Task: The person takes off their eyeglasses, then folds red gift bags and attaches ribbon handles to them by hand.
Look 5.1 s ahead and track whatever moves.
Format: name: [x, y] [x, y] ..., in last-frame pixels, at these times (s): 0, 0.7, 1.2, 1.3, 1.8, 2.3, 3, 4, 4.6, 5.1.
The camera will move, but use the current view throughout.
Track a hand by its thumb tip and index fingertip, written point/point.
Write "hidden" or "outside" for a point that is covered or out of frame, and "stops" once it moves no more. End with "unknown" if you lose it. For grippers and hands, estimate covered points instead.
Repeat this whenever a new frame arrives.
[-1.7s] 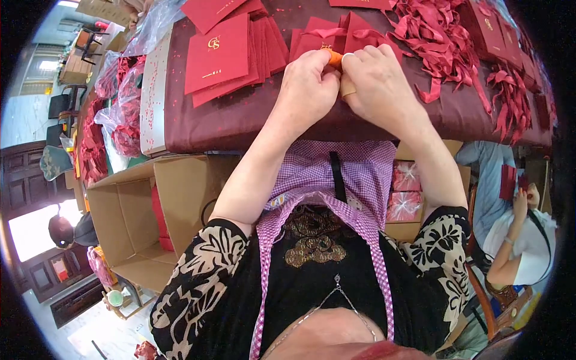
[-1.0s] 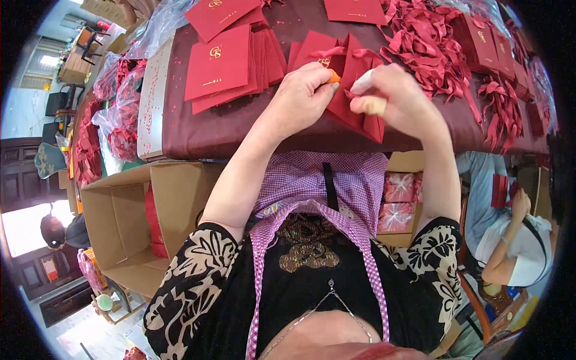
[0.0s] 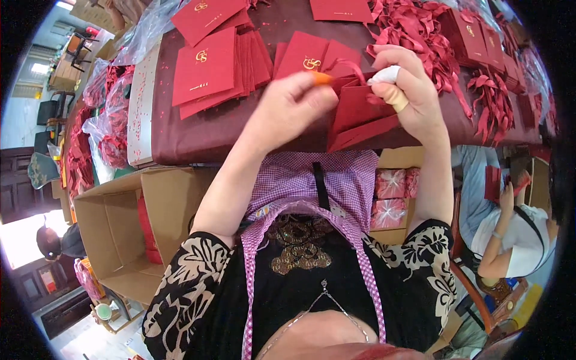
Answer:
red paper gift bag with gold logo: [362, 115] [356, 118] [340, 138] [350, 113] [326, 89] [329, 96] [329, 96] [343, 103] [338, 115] [337, 127]
red satin ribbon: [349, 67] [354, 80] [310, 71] [292, 64] [238, 74] [245, 82] [255, 78] [266, 74] [277, 68] [281, 69]
left hand: [326, 92]/[329, 81] [332, 93]/[340, 84] [315, 94]/[315, 73] [303, 83]/[305, 69] [289, 65]/[289, 57] [303, 67]/[304, 59] [311, 75]/[314, 63] [321, 80]/[326, 69] [319, 86]/[318, 78] [317, 84]/[313, 80]
right hand: [371, 90]/[376, 80] [383, 50]/[379, 57] [333, 65]/[329, 73] [339, 77]/[334, 74] [399, 101]/[403, 97] [346, 73]/[344, 64] [332, 74]/[333, 68] [341, 76]/[349, 64] [335, 88]/[340, 73] [343, 77]/[338, 75]

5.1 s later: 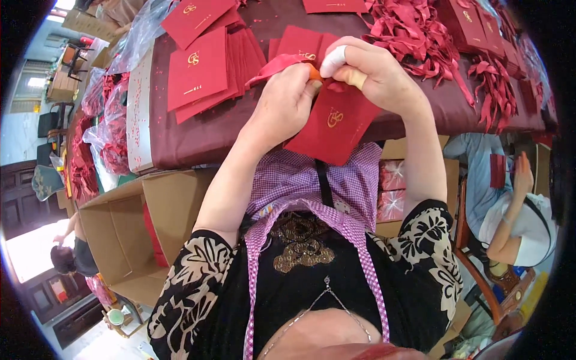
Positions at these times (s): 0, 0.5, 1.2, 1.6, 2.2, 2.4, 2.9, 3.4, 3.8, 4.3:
red paper gift bag with gold logo: [335, 121] [337, 109] [313, 87] [315, 71] [320, 66] [320, 67] [325, 68] [326, 63] [329, 59] [326, 56]
red satin ribbon: [275, 66] [307, 34] [269, 34] [260, 34] [261, 39] [260, 39] [269, 40] [270, 39] [271, 34] [264, 38]
red satin ribbon: [337, 86] [352, 76] [339, 51] [356, 39] [332, 42] [333, 41] [339, 41] [341, 37] stops
left hand: [312, 79]/[308, 75] [269, 67]/[270, 56] [282, 73]/[273, 73] [282, 57]/[275, 61] [292, 72]/[300, 59] [292, 72]/[301, 61] [301, 76]/[308, 64] [308, 87]/[309, 72] [307, 86]/[301, 75] [307, 86]/[298, 80]
right hand: [339, 71]/[333, 68] [354, 60]/[349, 58] [373, 63]/[368, 48] [451, 76]/[429, 50] [369, 67]/[355, 57] [356, 79]/[343, 58] [343, 81]/[336, 63] [340, 81]/[337, 70] [328, 85]/[327, 75] [322, 82]/[325, 77]

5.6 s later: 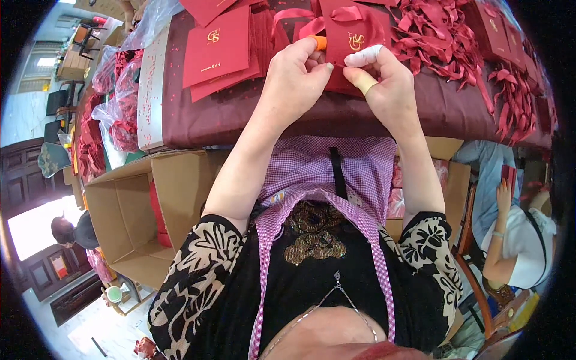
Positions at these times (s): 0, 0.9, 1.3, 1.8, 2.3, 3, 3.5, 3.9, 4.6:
red paper gift bag with gold logo: [355, 45] [355, 42] [355, 38] [358, 46] [358, 57] [364, 60] [373, 119] [362, 136] [368, 111]
red satin ribbon: [292, 15] [297, 23] [294, 22] [306, 15] [317, 21] [313, 26] [327, 38] [327, 98] [360, 48]
red satin ribbon: [369, 20] [367, 24] [372, 24] [376, 30] [374, 36] [367, 31] [370, 100] [344, 88] [382, 99]
left hand: [329, 66]/[327, 47] [334, 76]/[333, 58] [333, 72]/[334, 56] [332, 71]/[338, 58] [336, 76]/[344, 62] [343, 76]/[343, 66] [352, 93]/[350, 88] [316, 56]/[327, 57] [353, 95]/[364, 90]
right hand: [350, 68]/[353, 60] [351, 70]/[355, 63] [350, 70]/[354, 64] [348, 73]/[355, 64] [351, 75]/[357, 66] [359, 71]/[370, 64] [379, 87]/[375, 58] [380, 123]/[385, 114] [401, 63]/[402, 49]

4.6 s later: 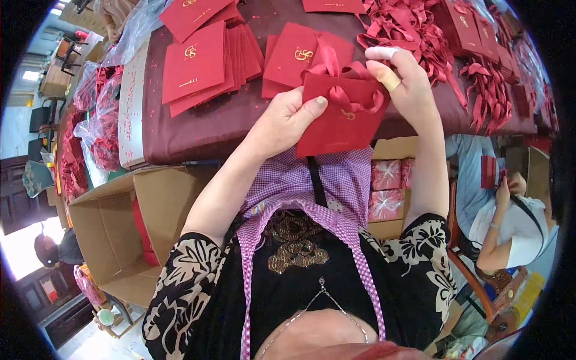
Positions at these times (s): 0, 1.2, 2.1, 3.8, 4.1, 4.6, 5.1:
red paper gift bag with gold logo: [340, 115] [339, 119] outside hidden hidden hidden hidden
red satin ribbon: [353, 103] [345, 79] hidden hidden hidden hidden hidden
left hand: [325, 101]/[335, 96] [320, 87]/[333, 89] [281, 59]/[284, 52] [283, 177]/[283, 170] [284, 170]/[285, 167] [277, 177]/[275, 169] [272, 172]/[270, 169]
right hand: [370, 67]/[370, 53] [373, 52]/[376, 45] outside [342, 173]/[341, 170] [343, 175]/[349, 173] [334, 187]/[337, 182] [332, 190]/[336, 183]

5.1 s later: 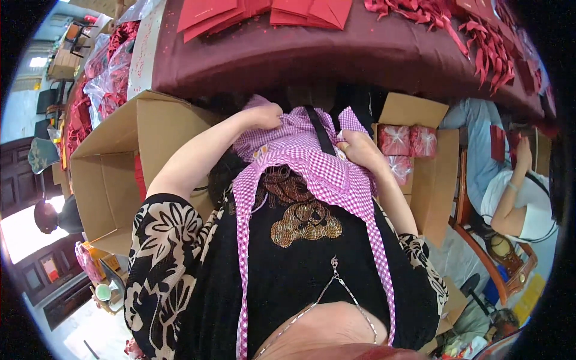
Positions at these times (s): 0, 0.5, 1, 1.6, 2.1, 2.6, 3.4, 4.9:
red paper gift bag with gold logo: [315, 11] [315, 11] [315, 11] [315, 11] [315, 11] [315, 11] [319, 20] [317, 24]
left hand: [277, 126]/[276, 124] [283, 152]/[278, 146] [262, 139]/[261, 131] [250, 125]/[249, 122] [250, 126]/[250, 125] [276, 118]/[279, 111] outside [300, 7]/outside
right hand: [339, 144]/[343, 140] [323, 119]/[314, 113] [297, 127]/[298, 122] [500, 216]/[495, 210] [409, 247]/[404, 238] [317, 120]/[313, 111] [392, 38]/[387, 25] [326, 19]/[327, 12]

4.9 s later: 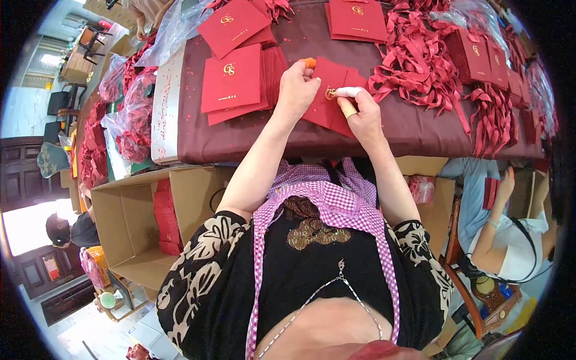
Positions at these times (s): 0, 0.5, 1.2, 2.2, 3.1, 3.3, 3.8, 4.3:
red paper gift bag with gold logo: [331, 97] [332, 103] [335, 109] [343, 107] [359, 117] [357, 117] [349, 114] [336, 97]
red satin ribbon: hidden hidden hidden hidden [328, 64] [329, 68] [359, 89] [355, 80]
left hand: [317, 80]/[313, 63] [317, 83]/[315, 70] [319, 84]/[317, 71] [322, 79]/[324, 70] [287, 53]/[290, 50] [297, 61]/[289, 48] [325, 94]/[320, 88] [309, 83]/[303, 81]
right hand: [340, 100]/[342, 94] [337, 90]/[339, 86] [333, 81]/[337, 80] [340, 79]/[341, 75] [374, 80]/[369, 77] [373, 78]/[368, 74] [378, 78]/[369, 66] [390, 101]/[388, 91]

